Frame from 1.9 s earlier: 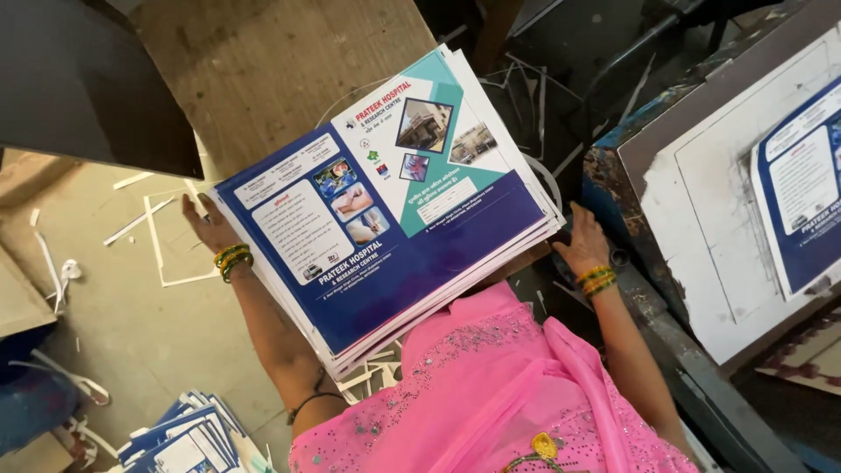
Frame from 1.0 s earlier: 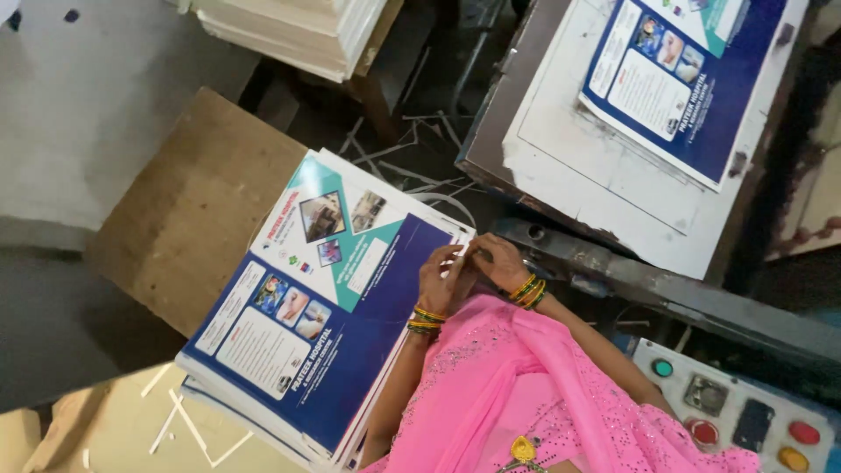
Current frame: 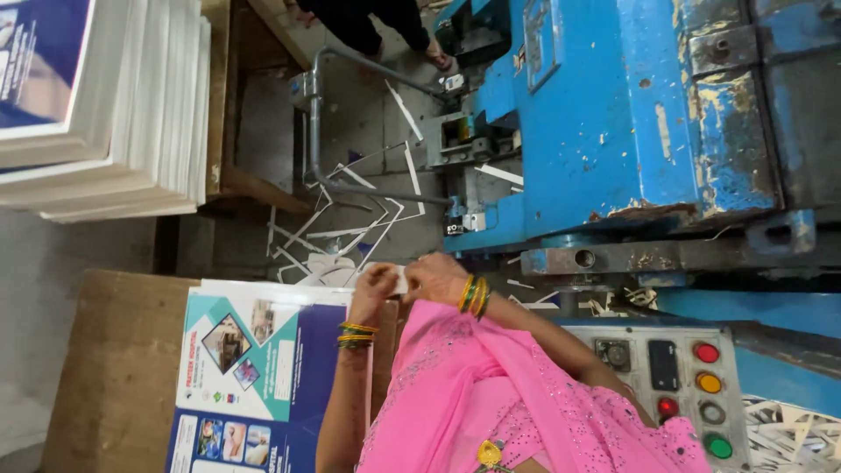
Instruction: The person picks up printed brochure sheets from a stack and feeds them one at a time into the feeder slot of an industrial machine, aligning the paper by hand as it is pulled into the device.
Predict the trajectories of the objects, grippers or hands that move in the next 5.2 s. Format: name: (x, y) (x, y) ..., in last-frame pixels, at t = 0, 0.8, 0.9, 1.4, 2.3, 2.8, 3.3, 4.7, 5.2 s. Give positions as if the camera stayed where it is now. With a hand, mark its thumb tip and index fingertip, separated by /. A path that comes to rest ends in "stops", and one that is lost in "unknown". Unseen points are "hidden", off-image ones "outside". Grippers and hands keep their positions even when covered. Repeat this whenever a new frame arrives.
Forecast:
blue and teal hospital brochure sheet: (494, 46) (494, 46) (493, 58) (422, 87) (271, 412) (276, 422) (226, 434) (214, 433) (214, 433)
left hand: (392, 271)/(393, 266) (425, 111)/(428, 113) (411, 96)/(412, 111) (318, 152)/(316, 150) outside outside (182, 472)/outside (372, 291)/(372, 282) (322, 262)/(325, 253)
right hand: (408, 303)/(415, 287) (406, 340)/(391, 317) (408, 335)/(400, 315) (413, 335)/(404, 312) (371, 305)/(365, 284) (386, 301)/(361, 283) (362, 308)/(347, 298) (362, 290)/(376, 282) (363, 298)/(357, 291)

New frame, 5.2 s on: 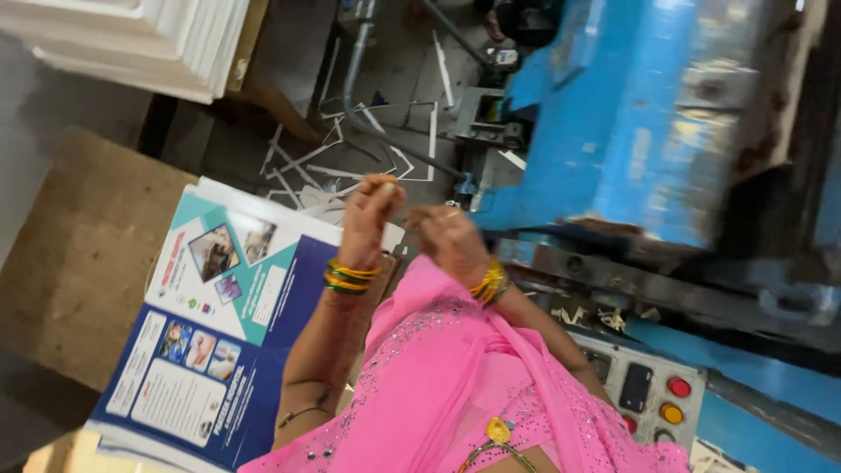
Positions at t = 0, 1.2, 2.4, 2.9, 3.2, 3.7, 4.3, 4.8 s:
blue and teal hospital brochure sheet: hidden (415, 87) (145, 428) (146, 454) (112, 430) stops
left hand: (392, 190)/(396, 183) (255, 112)/(253, 118) (91, 432)/(116, 441) (145, 405)/(133, 415) (161, 435)/(140, 452) (333, 313)/(340, 299) (348, 313)/(358, 303) (369, 308)/(372, 297)
right hand: (414, 241)/(412, 232) (410, 298)/(400, 293) (407, 296)/(389, 268) (419, 311)/(403, 275) (400, 304)/(389, 288) (329, 310)/(324, 307) (342, 313)/(357, 299) (360, 308)/(375, 298)

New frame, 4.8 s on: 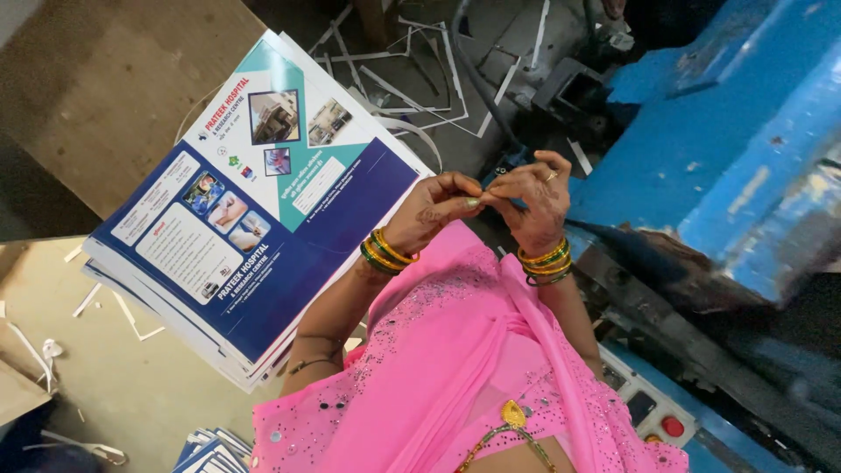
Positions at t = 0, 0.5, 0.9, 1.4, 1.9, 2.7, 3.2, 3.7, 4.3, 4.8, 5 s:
left hand: (472, 202)/(476, 194) (485, 192)/(487, 188) (531, 164)/(539, 169) (520, 203)/(527, 200) (493, 221)/(503, 211) (486, 229)/(491, 220) (475, 236)/(479, 227) (466, 239)/(466, 230) (452, 235)/(450, 223) (444, 230)/(443, 222) (453, 214)/(457, 201)
right hand: (477, 195)/(496, 192) (494, 192)/(512, 194) (517, 199)/(536, 203) (521, 210)/(529, 205) (504, 225)/(506, 221) (492, 234)/(501, 228) (481, 236)/(491, 231) (474, 236)/(484, 235) (456, 229)/(470, 224) (447, 228)/(462, 223) (457, 209)/(475, 210)

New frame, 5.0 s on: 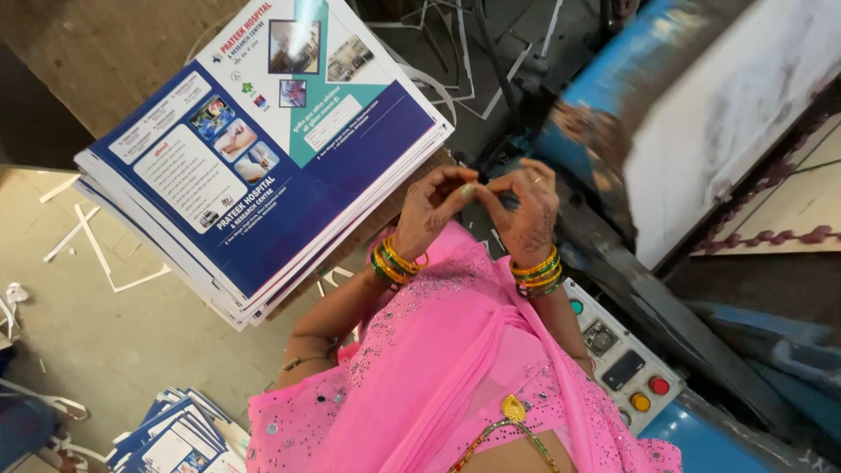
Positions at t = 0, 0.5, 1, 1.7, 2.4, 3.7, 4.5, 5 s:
left hand: (469, 191)/(473, 178) (477, 190)/(482, 179) (468, 180)/(479, 177) (486, 182)/(486, 176) (487, 213)/(492, 206) (519, 192)/(527, 195) (654, 148)/(659, 140) outside
right hand: (475, 185)/(493, 188) (483, 182)/(501, 186) (477, 181)/(497, 184) (490, 178)/(507, 182) (480, 215)/(498, 217) (530, 194)/(537, 192) (447, 238)/(448, 220) (466, 209)/(468, 179)

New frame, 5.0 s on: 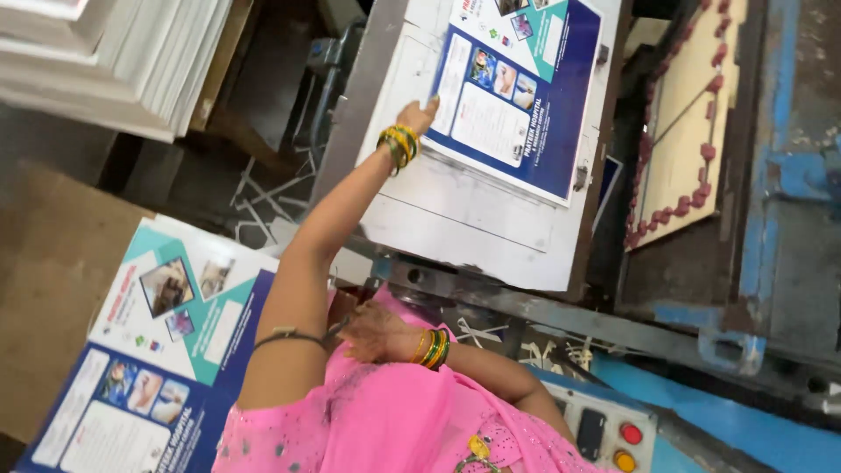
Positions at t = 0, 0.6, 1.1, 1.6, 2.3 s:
blue and teal hospital brochure sheet: (515, 81) (497, 79) (494, 170) (218, 307) (171, 384)
left hand: (441, 101)/(419, 109) (411, 102)/(400, 96) (399, 136)/(394, 135) (21, 347)/(16, 352) outside
right hand: (347, 356)/(335, 331) (356, 349)/(343, 339) (351, 381)/(341, 363) (406, 287)/(397, 287) (350, 308)/(334, 279)

